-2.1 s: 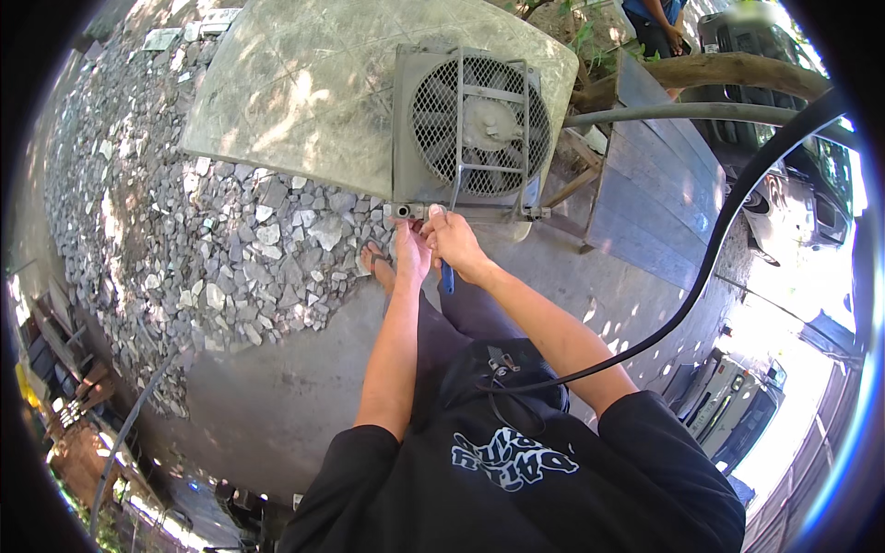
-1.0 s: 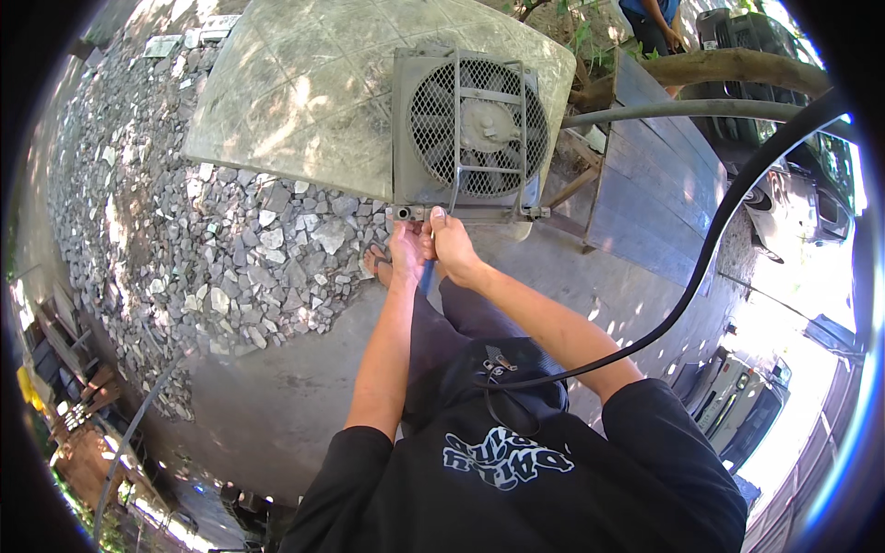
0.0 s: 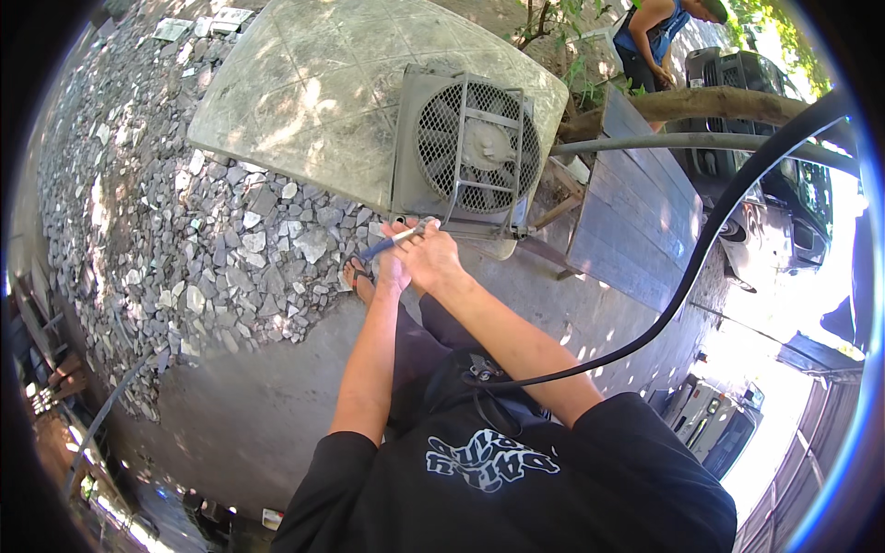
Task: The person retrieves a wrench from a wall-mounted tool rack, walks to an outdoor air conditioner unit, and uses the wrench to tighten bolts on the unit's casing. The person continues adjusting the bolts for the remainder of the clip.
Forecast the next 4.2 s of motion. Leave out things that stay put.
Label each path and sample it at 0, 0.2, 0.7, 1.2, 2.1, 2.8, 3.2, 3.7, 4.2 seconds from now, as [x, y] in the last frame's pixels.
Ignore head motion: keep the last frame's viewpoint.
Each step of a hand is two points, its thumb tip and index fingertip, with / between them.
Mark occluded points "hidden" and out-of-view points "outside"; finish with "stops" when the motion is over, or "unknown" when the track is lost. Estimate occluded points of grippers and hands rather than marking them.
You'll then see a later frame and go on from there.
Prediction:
blue-handled ratchet wrench: [396, 239] [423, 260] [405, 248] [405, 246] [438, 225] [484, 232] stops
right hand: [434, 220]/[414, 224] [435, 217]/[422, 236] [429, 219]/[408, 232] [430, 220]/[412, 231] [422, 233]/[441, 231] [425, 247]/[437, 232] [434, 242]/[435, 219] [432, 244]/[435, 225] [426, 237]/[434, 223]

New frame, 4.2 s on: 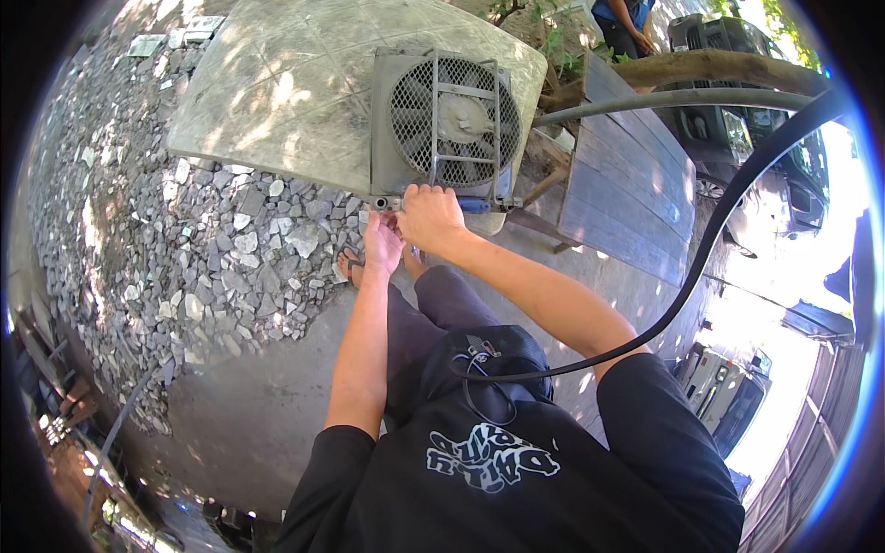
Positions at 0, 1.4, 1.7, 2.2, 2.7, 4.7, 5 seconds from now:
blue-handled ratchet wrench: [463, 205] [471, 214] [474, 215] [432, 202] [431, 202] [442, 215] [437, 215]
small silver spanner: [412, 249] [410, 242] [410, 241] [414, 237] [413, 238] [378, 239] [377, 237]
left hand: [373, 210]/[393, 211] [403, 213]/[401, 210] [403, 213]/[404, 209] [405, 211]/[406, 208] [406, 208]/[407, 205] [367, 207]/[372, 205] [363, 206]/[366, 207]
right hand: [410, 217]/[417, 202] [405, 208]/[420, 197] [404, 208]/[422, 199] [410, 208]/[429, 202] [412, 205]/[429, 197] [370, 208]/[388, 198] [366, 214]/[377, 200]

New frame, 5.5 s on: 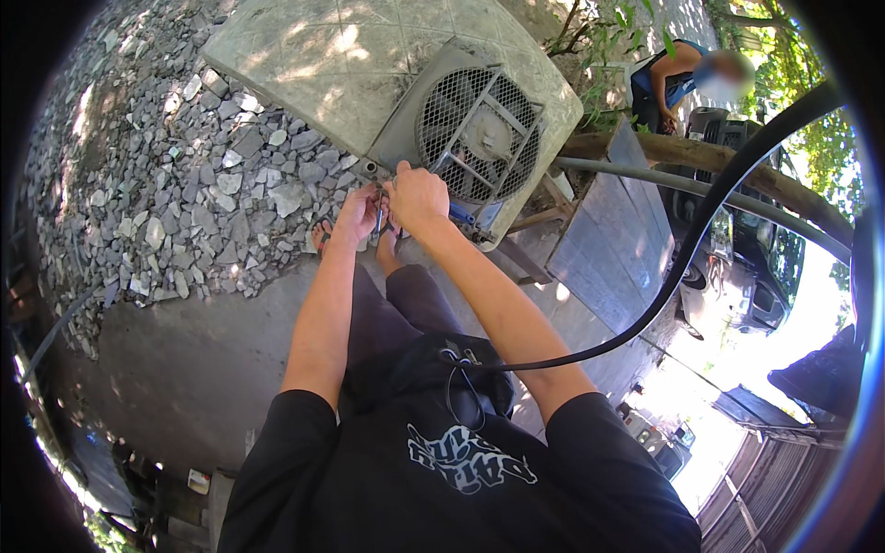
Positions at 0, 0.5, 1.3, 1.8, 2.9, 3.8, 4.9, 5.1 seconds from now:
blue-handled ratchet wrench: [454, 217] [454, 212] [454, 215] [456, 210] [425, 191] [457, 213] stops

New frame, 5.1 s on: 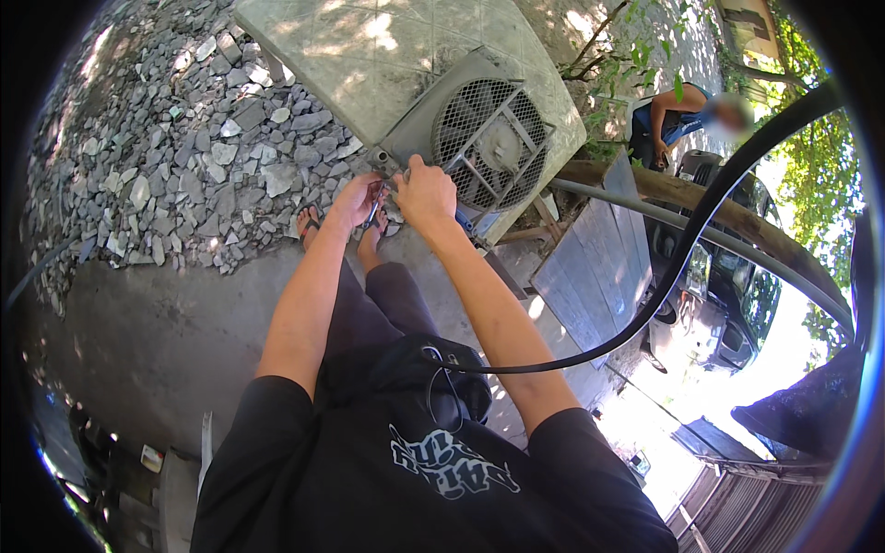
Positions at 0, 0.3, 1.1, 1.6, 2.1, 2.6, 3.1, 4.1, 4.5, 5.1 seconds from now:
blue-handled ratchet wrench: [459, 218] [462, 219] [461, 213] [461, 212] [458, 214] [458, 212] [454, 211] [456, 223] [447, 208] [398, 125]
right hand: [395, 178]/[415, 179] [403, 181]/[419, 176] [398, 183]/[417, 172] [400, 181]/[417, 170] [398, 184]/[413, 174] [401, 182]/[415, 174] [395, 183]/[410, 175] [400, 186]/[407, 182] [421, 191]/[423, 189] [379, 86]/[380, 92]

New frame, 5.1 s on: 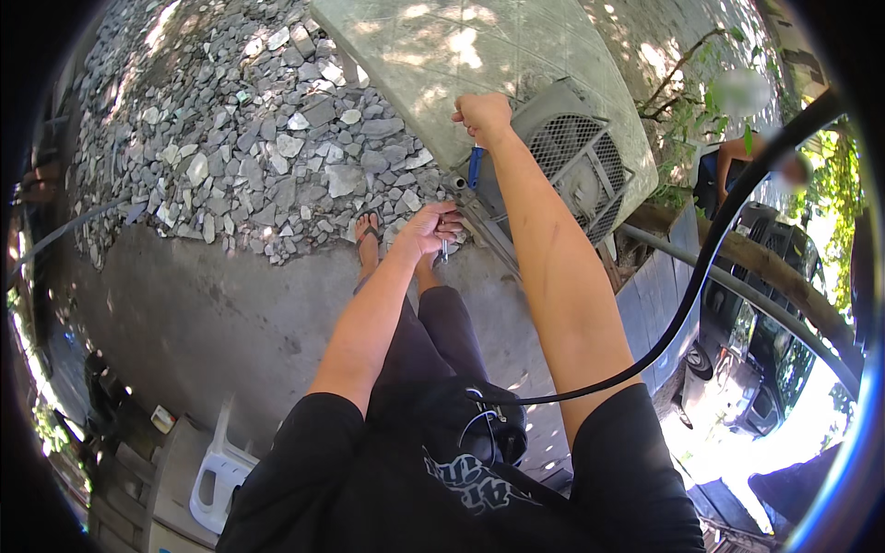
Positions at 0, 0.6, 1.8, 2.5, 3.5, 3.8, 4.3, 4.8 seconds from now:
blue-handled ratchet wrench: [477, 149] [484, 153] [583, 237] [517, 314] [502, 301] [503, 301] [494, 271] [503, 291]
small silver spanner: [444, 246] [450, 245] [471, 279] [485, 282] stops
left hand: [456, 204]/[442, 211] [459, 203]/[443, 209] [489, 258]/[491, 255] [498, 258]/[502, 256] [485, 251]/[491, 257] [486, 249]/[494, 259] [476, 246]/[486, 248] [486, 247]/[495, 255]
right hand: [461, 105]/[461, 112] [468, 99]/[468, 106] [598, 191]/[601, 192] [526, 279]/[530, 276] [541, 269]/[513, 275] [537, 267]/[513, 281] [537, 272]/[519, 267] [537, 268]/[517, 275]

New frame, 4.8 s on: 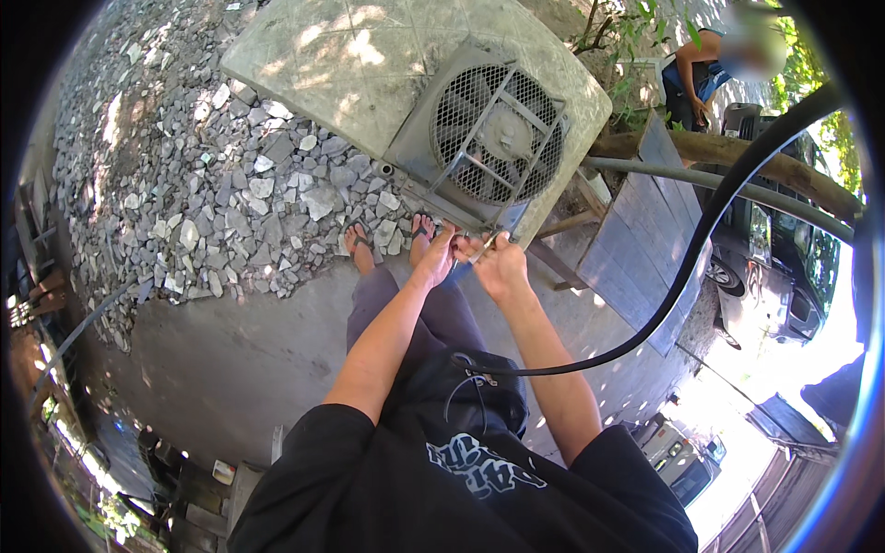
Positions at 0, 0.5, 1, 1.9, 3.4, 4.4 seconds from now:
blue-handled ratchet wrench: [473, 259] [493, 271] [505, 243] hidden [513, 246] [514, 258]
right hand: [500, 226]/[483, 239] [500, 227]/[487, 240] [489, 235]/[501, 241] [493, 250]/[501, 238] [498, 244]/[505, 231] [483, 229]/[497, 235]

